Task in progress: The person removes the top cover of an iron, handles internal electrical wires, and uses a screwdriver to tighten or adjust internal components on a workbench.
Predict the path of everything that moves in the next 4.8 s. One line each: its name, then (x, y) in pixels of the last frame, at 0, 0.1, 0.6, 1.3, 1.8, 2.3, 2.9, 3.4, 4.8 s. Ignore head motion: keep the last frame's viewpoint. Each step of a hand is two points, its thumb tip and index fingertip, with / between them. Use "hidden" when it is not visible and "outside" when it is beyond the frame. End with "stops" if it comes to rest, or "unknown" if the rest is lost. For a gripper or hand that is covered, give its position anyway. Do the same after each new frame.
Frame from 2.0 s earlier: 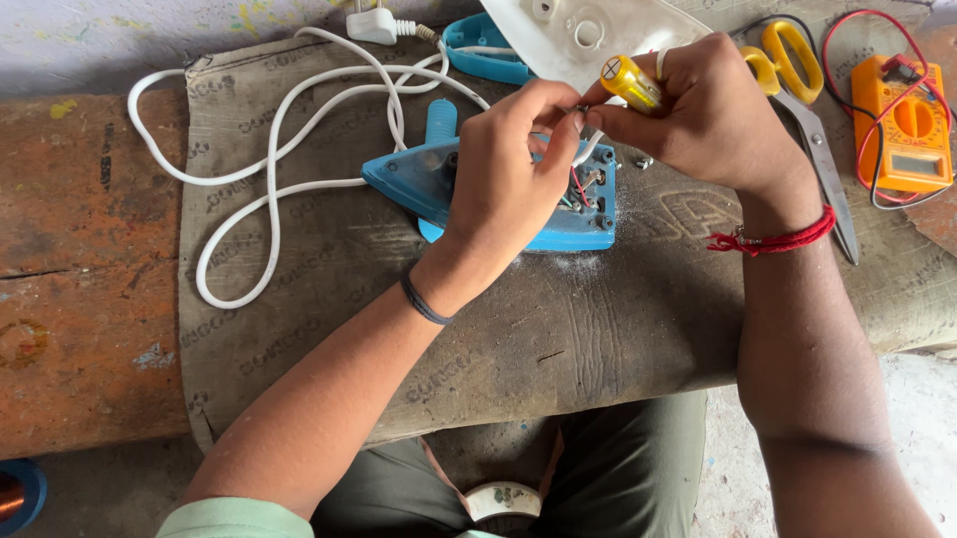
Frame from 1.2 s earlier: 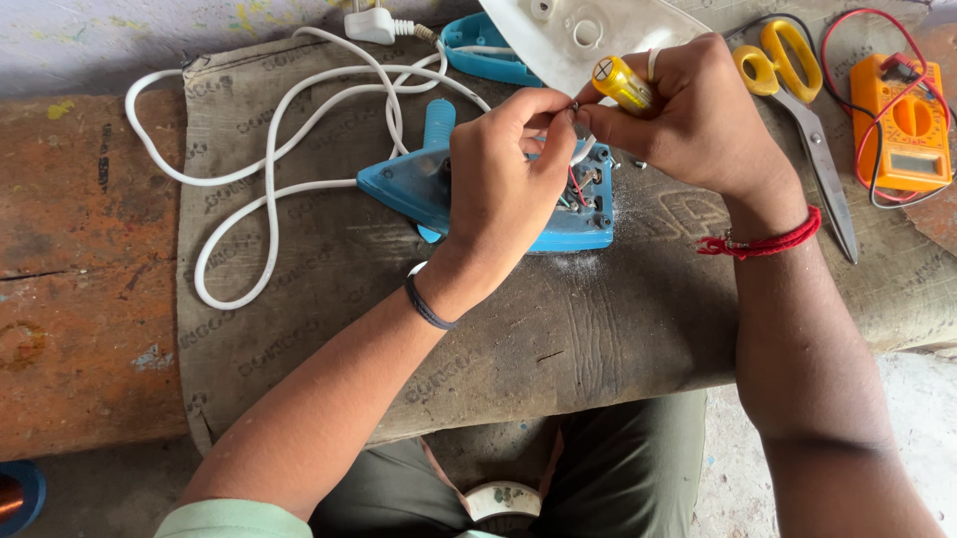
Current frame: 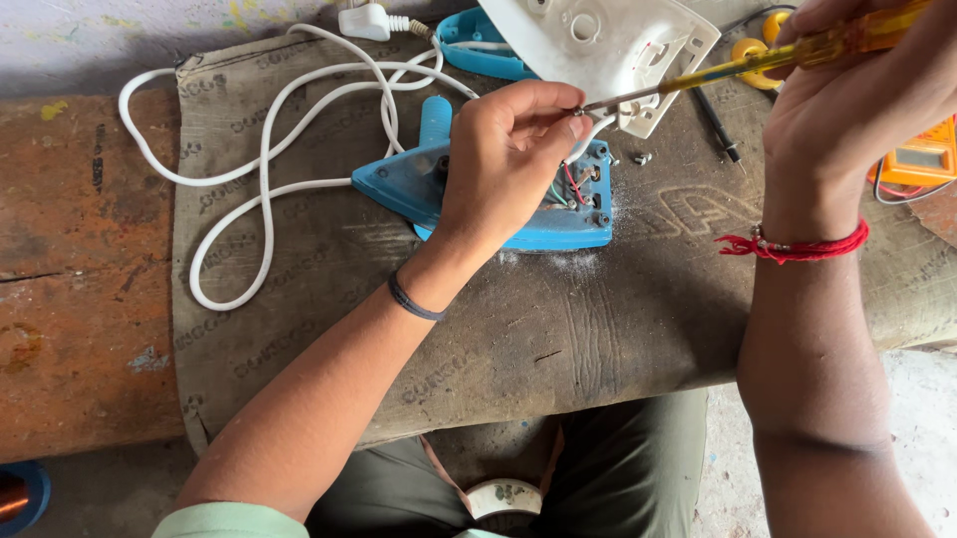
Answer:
yellow screwdriver: (778, 58) (774, 57) (782, 73) (746, 63) (776, 71) (778, 69) (771, 97) (832, 88) (635, 94)
left hand: (578, 121)/(582, 101) (575, 118)/(580, 98) (580, 119)/(582, 98) (579, 122)/(585, 104) (586, 124)/(586, 104) (589, 122)/(592, 105) (587, 126)/(590, 116) (606, 133)/(610, 110) (574, 119)/(576, 59)
right hand: (946, 13)/(842, 49) (944, 14)/(843, 50) (940, 21)/(846, 59) (923, 9)/(844, 50) (931, 9)/(856, 54) (931, 3)/(862, 51) outside/(873, 70) (920, 10)/(864, 66) (596, 128)/(639, 117)

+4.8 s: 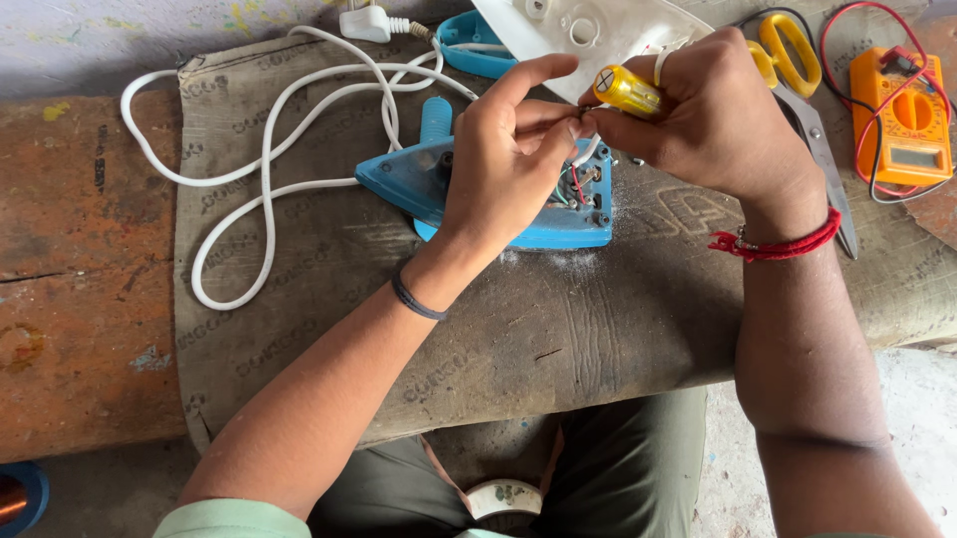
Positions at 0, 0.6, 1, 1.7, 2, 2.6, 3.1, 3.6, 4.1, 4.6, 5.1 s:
yellow screwdriver: (631, 93) (631, 78) (648, 80) (652, 80) (649, 82) (652, 77) (645, 85) (637, 93) (633, 94) (601, 102) (622, 112)
left hand: (571, 118)/(573, 58) (571, 119)/(555, 115) (580, 122)/(577, 105) (587, 122)/(583, 123) (586, 123)/(580, 127) (568, 113)/(577, 118) (584, 120)/(581, 121) (573, 119)/(574, 121) (567, 109)/(570, 106) (564, 115)/(560, 114) (562, 123)/(563, 128)
right hand: (593, 127)/(635, 115) (601, 115)/(620, 122) (603, 115)/(602, 107) (605, 126)/(603, 104) (601, 128)/(607, 109) (601, 123)/(601, 102) (597, 126)/(601, 100) (593, 129)/(606, 107) (586, 126)/(604, 101) (585, 131)/(599, 119) (613, 148)/(619, 146)

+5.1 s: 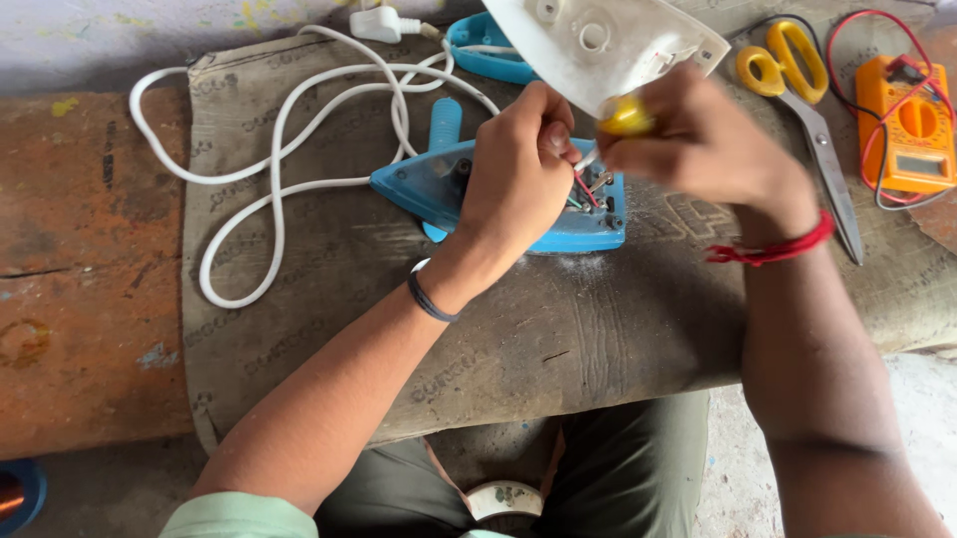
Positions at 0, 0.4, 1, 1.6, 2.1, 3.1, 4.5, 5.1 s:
yellow screwdriver: (628, 117) (660, 104) (637, 110) (648, 104) (688, 116) (644, 122) (632, 132) (630, 129)
left hand: (567, 127)/(568, 132) (564, 116)/(569, 121) (597, 130)/(599, 130) (588, 117)/(587, 131) (560, 129)/(585, 118) (581, 158)/(588, 149) (576, 153)/(587, 131) (577, 152)/(589, 128)
right hand: (619, 152)/(625, 150) (643, 144)/(685, 120) (608, 141)/(632, 113) (604, 140)/(624, 112) (668, 160)/(694, 134) (630, 170)/(647, 139) (600, 178)/(596, 143) (603, 170)/(602, 138)

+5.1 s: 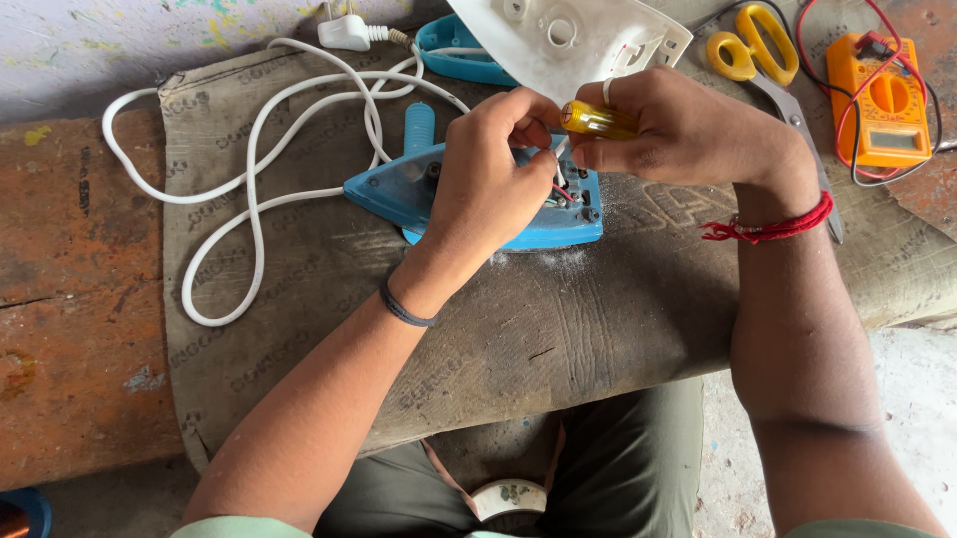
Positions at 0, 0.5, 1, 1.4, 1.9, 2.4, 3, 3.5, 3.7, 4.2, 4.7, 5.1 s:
yellow screwdriver: (601, 121) (604, 111) (630, 128) (659, 66) (735, 47) (697, 57) (690, 39) (696, 41) (710, 46) (721, 51) (713, 53) (712, 63)
iron's thin internal wires: (561, 190) (561, 192) (563, 191) (562, 193) (544, 178) (548, 179) hidden hidden hidden hidden hidden hidden
left hand: (550, 147)/(559, 122) (550, 147)/(558, 122) (555, 149)/(557, 128) (553, 150)/(556, 127) (589, 171)/(597, 147) (592, 179)/(599, 169) (589, 177)/(593, 159) (600, 178)/(591, 165) (603, 179)/(596, 168) (603, 181)/(595, 176) (603, 166)/(620, 153) (588, 169)/(609, 165)
right hand: (577, 164)/(575, 132) (584, 156)/(591, 122) (626, 162)/(662, 144) (622, 118)/(646, 112) outside/(787, 39) (750, 24)/(701, 59) outside/(703, 31) outside/(711, 52) (806, 1)/(706, 64) (830, 8)/(697, 89) (806, 27)/(698, 64) (804, 41)/(685, 82)

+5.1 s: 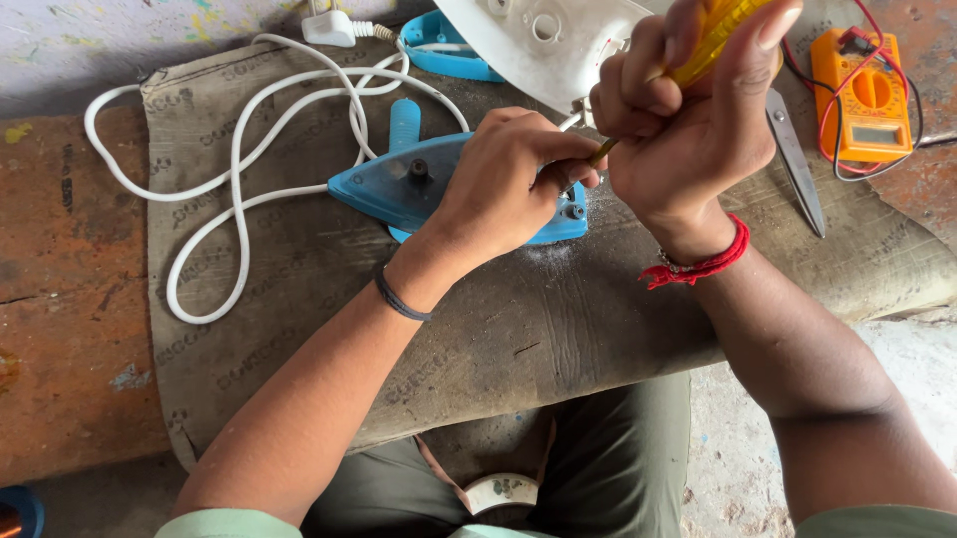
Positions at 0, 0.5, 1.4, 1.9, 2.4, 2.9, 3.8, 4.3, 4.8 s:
yellow screwdriver: (700, 57) (698, 55) (704, 55) (697, 48) (679, 58) (653, 57) (642, 58) (614, 56) (576, 47)
left hand: (579, 164)/(601, 161) (604, 165)/(626, 137) (598, 162)/(616, 159) (615, 167)/(615, 150) (615, 159)/(623, 135) (625, 165)/(607, 139) (623, 166)/(602, 144) (615, 154)/(593, 138) (602, 125)/(583, 119)
right hand: (791, 33)/(674, 76) (784, 30)/(692, 71) outside/(740, 77) outside/(725, 71) outside/(691, 12) (722, 3)/(667, 16) (701, 18)/(647, 26) outside/(676, 10) (601, 181)/(605, 164)

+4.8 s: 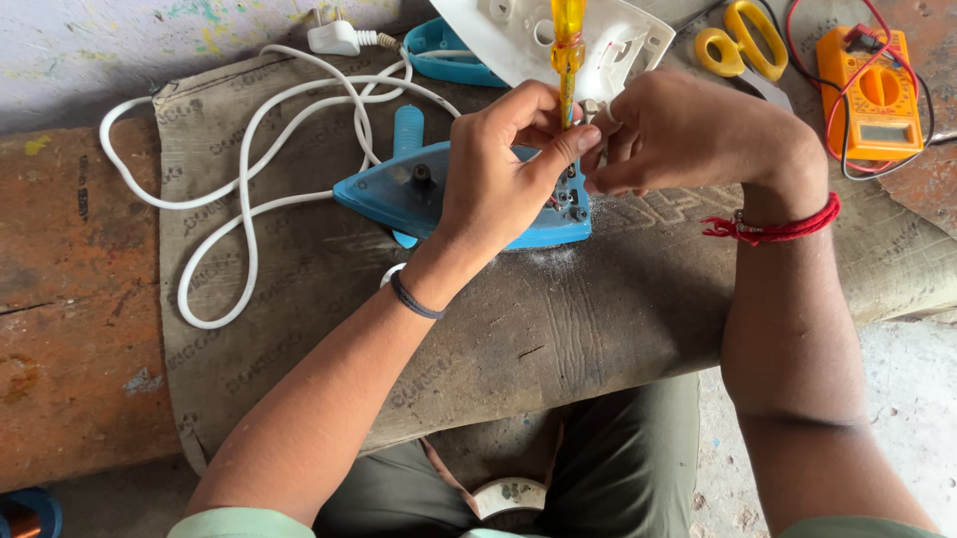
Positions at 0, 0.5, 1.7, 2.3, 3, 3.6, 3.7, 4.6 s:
yellow screwdriver: (568, 52) (438, 45) (510, 40) (520, 53) (530, 60) (520, 48) (530, 54) (529, 55)
iron's thin internal wires: (553, 200) (533, 192) (536, 157) (541, 150) (543, 151) (546, 120) stops
left hand: (596, 128)/(577, 122) (524, 94)/(520, 68) (518, 114)/(534, 116) (536, 113)/(541, 124) (536, 115)/(547, 133) (540, 126)/(534, 122) stops
right hand: (598, 183)/(602, 166) (562, 223)/(540, 194) (543, 121)/(533, 100) (566, 119)/(554, 101) (561, 124)/(543, 109) (564, 115)/(550, 100) (561, 114)/(549, 99) (559, 123)/(551, 101)

